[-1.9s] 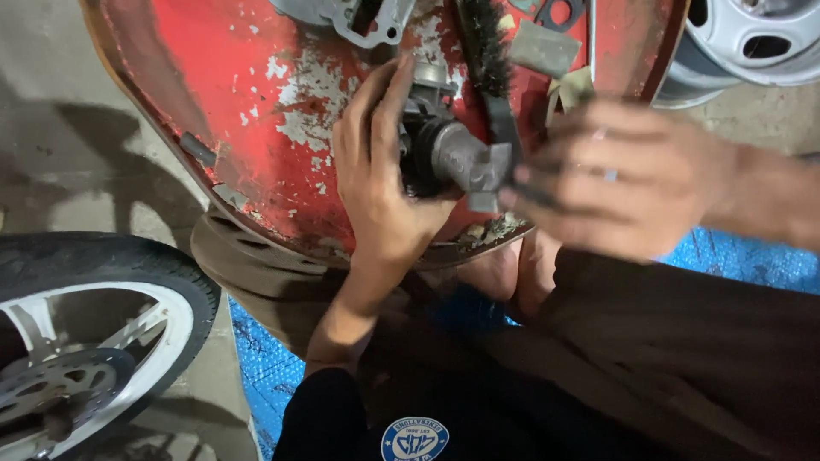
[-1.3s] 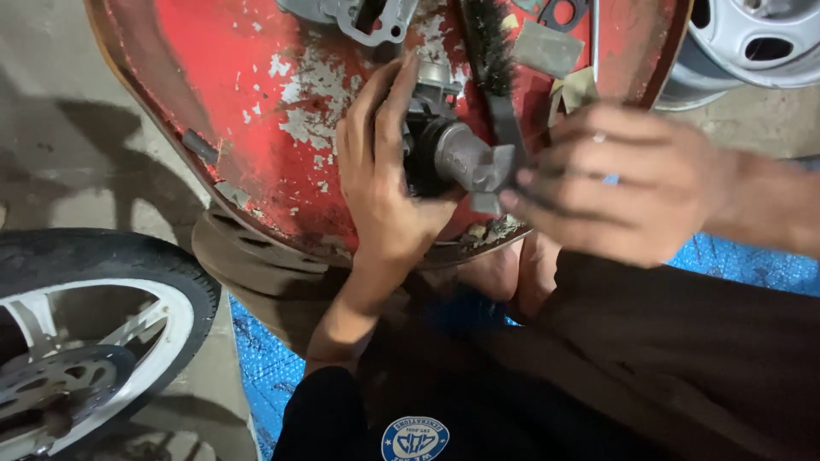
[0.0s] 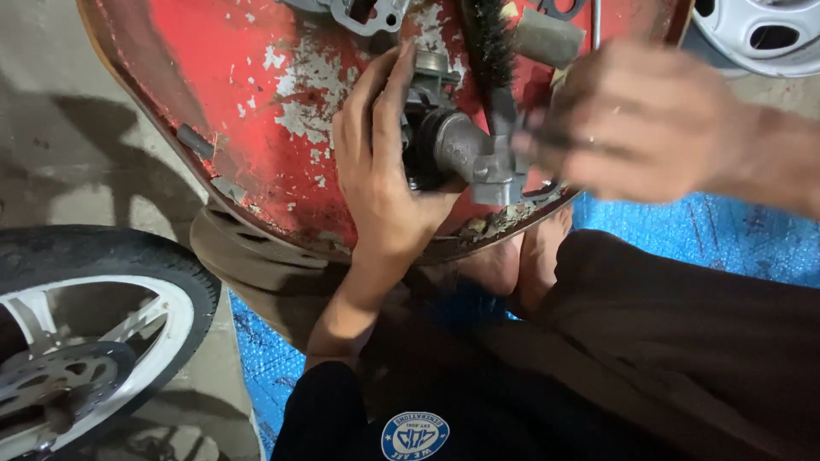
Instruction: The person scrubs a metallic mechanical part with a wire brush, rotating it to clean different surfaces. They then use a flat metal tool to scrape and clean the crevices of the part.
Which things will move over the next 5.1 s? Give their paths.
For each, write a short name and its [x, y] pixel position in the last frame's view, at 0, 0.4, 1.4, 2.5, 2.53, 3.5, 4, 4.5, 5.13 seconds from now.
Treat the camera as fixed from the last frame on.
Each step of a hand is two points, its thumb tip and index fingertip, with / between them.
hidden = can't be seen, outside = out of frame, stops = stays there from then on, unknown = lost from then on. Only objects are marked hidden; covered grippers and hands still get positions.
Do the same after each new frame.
grey metal carburetor with intake pipe: [451, 136] [452, 137] [451, 136] [438, 147] [438, 149] [469, 193] [461, 196] [430, 192] [441, 155]
small dark grey piece of sandpaper: [543, 136] [530, 122] [545, 130] [511, 123] [509, 122] hidden hidden [534, 116] [520, 135]
left hand: [513, 162]/[409, 56] [490, 152]/[413, 58] [503, 154]/[413, 59] [482, 173]/[454, 114] [482, 172]/[451, 116] [508, 211]/[479, 129] [490, 203]/[452, 176] [488, 187]/[421, 175] [474, 156]/[435, 93]
right hand: [520, 135]/[522, 142] [543, 115]/[530, 122] [535, 121]/[550, 119] [530, 149]/[511, 116] [522, 147]/[510, 115] [535, 144]/[478, 153] [530, 114]/[498, 106] [542, 128]/[533, 109] [521, 144]/[492, 157]

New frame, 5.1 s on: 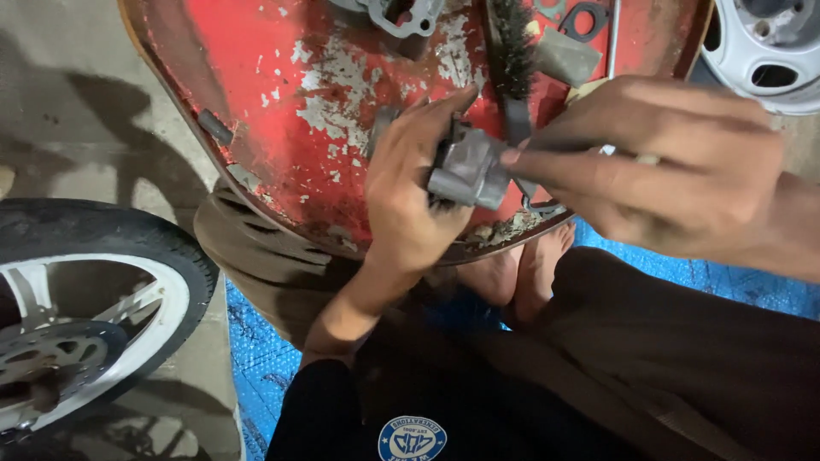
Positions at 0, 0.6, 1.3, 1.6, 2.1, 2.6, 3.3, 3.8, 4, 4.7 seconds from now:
grey metal carburetor with intake pipe: [461, 163] [473, 155] [471, 153] [475, 151] [474, 155] stops
small dark grey piece of sandpaper: [545, 149] [532, 171] [512, 191] [515, 189] [509, 216] hidden hidden hidden [521, 205] [520, 213]
left hand: [491, 167]/[464, 102] [509, 172]/[482, 80] [511, 174]/[480, 86] [511, 169]/[481, 84] [509, 169]/[481, 86] [508, 173]/[482, 88] [515, 174]/[481, 87] [519, 170]/[476, 91] stops
right hand: [544, 158]/[517, 168] [531, 185]/[508, 167] [511, 203]/[501, 177] [516, 204]/[505, 174] [509, 196]/[495, 187] [509, 184]/[496, 183] [509, 179]/[496, 183] [516, 177]/[497, 185] [507, 182]/[496, 186] [517, 182]/[498, 187]

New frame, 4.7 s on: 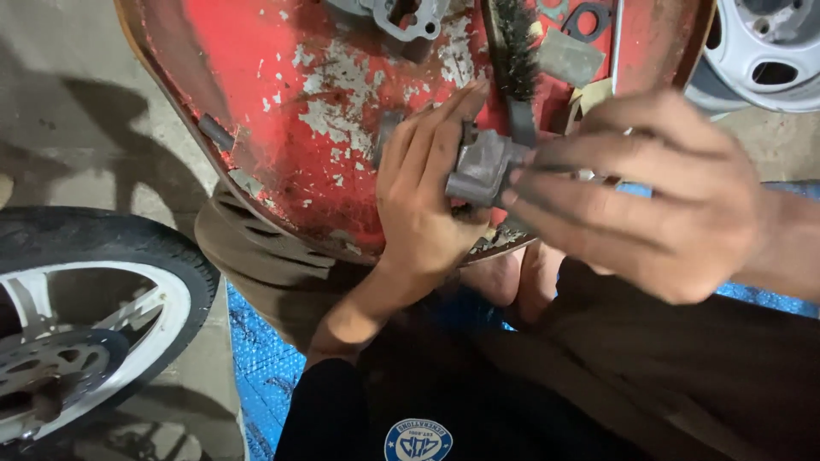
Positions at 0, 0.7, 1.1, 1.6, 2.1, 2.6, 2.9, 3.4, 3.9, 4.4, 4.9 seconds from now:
grey metal carburetor with intake pipe: [473, 164] [475, 166] [474, 164] [475, 169] [473, 167] [476, 169] [465, 171] [458, 169] [455, 176] [437, 153] [467, 160]
small dark grey piece of sandpaper: [523, 220] [518, 201] [522, 200] [527, 194] [519, 201] [564, 130] [588, 92] [565, 118] [562, 114] [557, 128] [608, 135]
left hand: [522, 176]/[474, 98] [527, 181]/[479, 97] [523, 174]/[479, 93] [516, 177]/[481, 98] [524, 177]/[477, 97] [521, 185]/[484, 103] [495, 177]/[472, 111] [487, 172]/[467, 104] [483, 202]/[464, 113] [484, 176]/[449, 101] [495, 187]/[464, 103]
right hand: [519, 189]/[500, 193] [532, 170]/[506, 178] [527, 172]/[502, 181] [527, 164]/[507, 174] [522, 184]/[499, 196] [528, 189]/[501, 196] [576, 98]/[596, 90] [565, 110]/[570, 85] [573, 123]/[566, 89] [568, 150]/[558, 133] [604, 168]/[617, 120]

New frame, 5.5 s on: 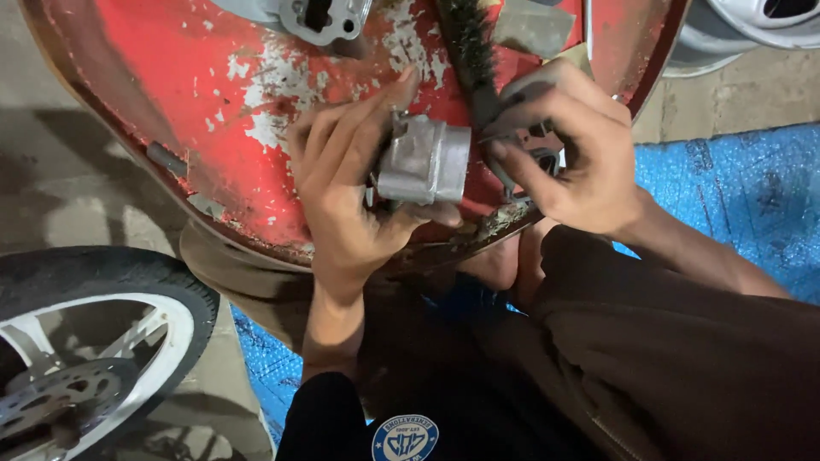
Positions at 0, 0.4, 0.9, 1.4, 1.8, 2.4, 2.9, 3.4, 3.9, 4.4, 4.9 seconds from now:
small dark grey piece of sandpaper: [500, 143] [495, 157] [490, 152] [493, 154] [495, 154] [492, 159] [492, 159] [495, 154] [493, 150] [499, 159] [496, 167]
left hand: [481, 225]/[409, 88] [476, 212]/[410, 91] [469, 209]/[407, 88] [468, 204]/[408, 93] [472, 204]/[415, 88] [470, 209]/[412, 91] [471, 206]/[408, 98] [465, 203]/[408, 97] [471, 207]/[410, 98] [470, 203]/[406, 95] [465, 204]/[405, 99]
right hand: [495, 149]/[503, 139] [498, 157]/[492, 137] [492, 169]/[487, 159] [486, 179]/[477, 163] [487, 175]/[481, 150] [479, 186]/[486, 168] [497, 176]/[482, 163] [493, 180]/[476, 168] [486, 177]/[473, 162] [503, 172]/[472, 177] [495, 180]/[473, 179]

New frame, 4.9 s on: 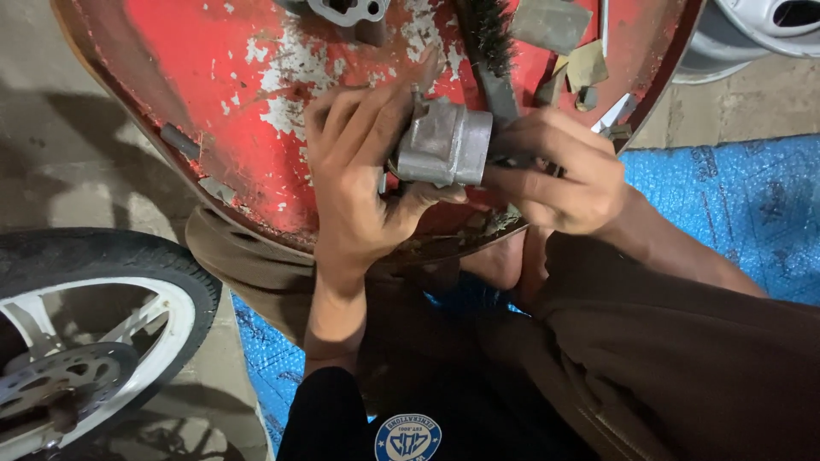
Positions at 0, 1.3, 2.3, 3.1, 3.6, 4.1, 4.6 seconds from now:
small dark grey piece of sandpaper: [507, 159] [516, 146] [511, 123] [510, 141] [508, 144] stops
left hand: [476, 192]/[420, 86] [464, 186]/[422, 81] [477, 191]/[427, 82] [480, 190]/[430, 85] [478, 195]/[428, 86] [481, 196]/[431, 77] [485, 191]/[434, 77]
right hand: [506, 172]/[483, 170] [509, 164]/[492, 162] [513, 150]/[507, 141] [508, 143]/[507, 139] [512, 142]/[502, 140] [516, 149]/[502, 145] [514, 153]/[503, 152]

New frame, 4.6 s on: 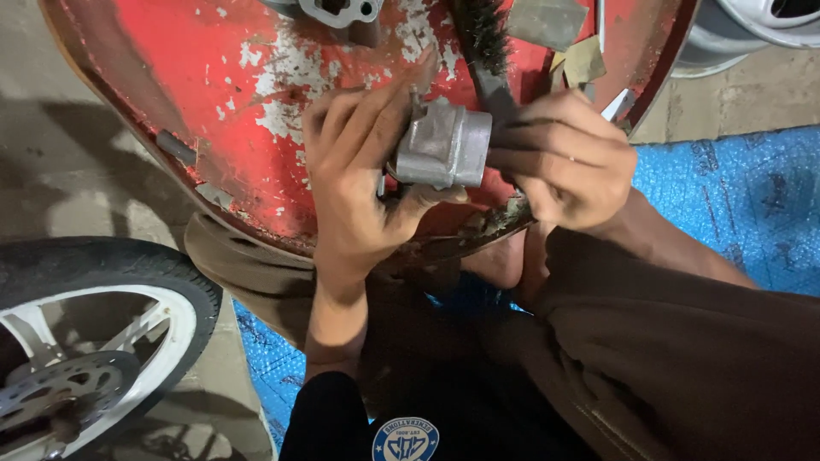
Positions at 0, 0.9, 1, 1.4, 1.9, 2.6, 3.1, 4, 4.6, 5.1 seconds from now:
small dark grey piece of sandpaper: [500, 149] [495, 145] [498, 145] [507, 139] [508, 141] [502, 129] [497, 129] [496, 133] [495, 130] [501, 141]
left hand: [475, 192]/[422, 80] [475, 192]/[419, 81] [476, 195]/[420, 80] [476, 192]/[417, 85] [479, 196]/[420, 80] [476, 196]/[421, 86] [482, 198]/[424, 79] [477, 196]/[418, 68] [478, 194]/[421, 72] [491, 196]/[425, 81]
right hand: [505, 153]/[494, 152] [498, 159]/[491, 147] [497, 163]/[487, 150] [501, 151]/[490, 141] [498, 170]/[491, 147] [502, 163]/[491, 141] [499, 149]/[491, 139] [498, 157]/[486, 147] [496, 150]/[486, 135] [514, 138]/[513, 122]

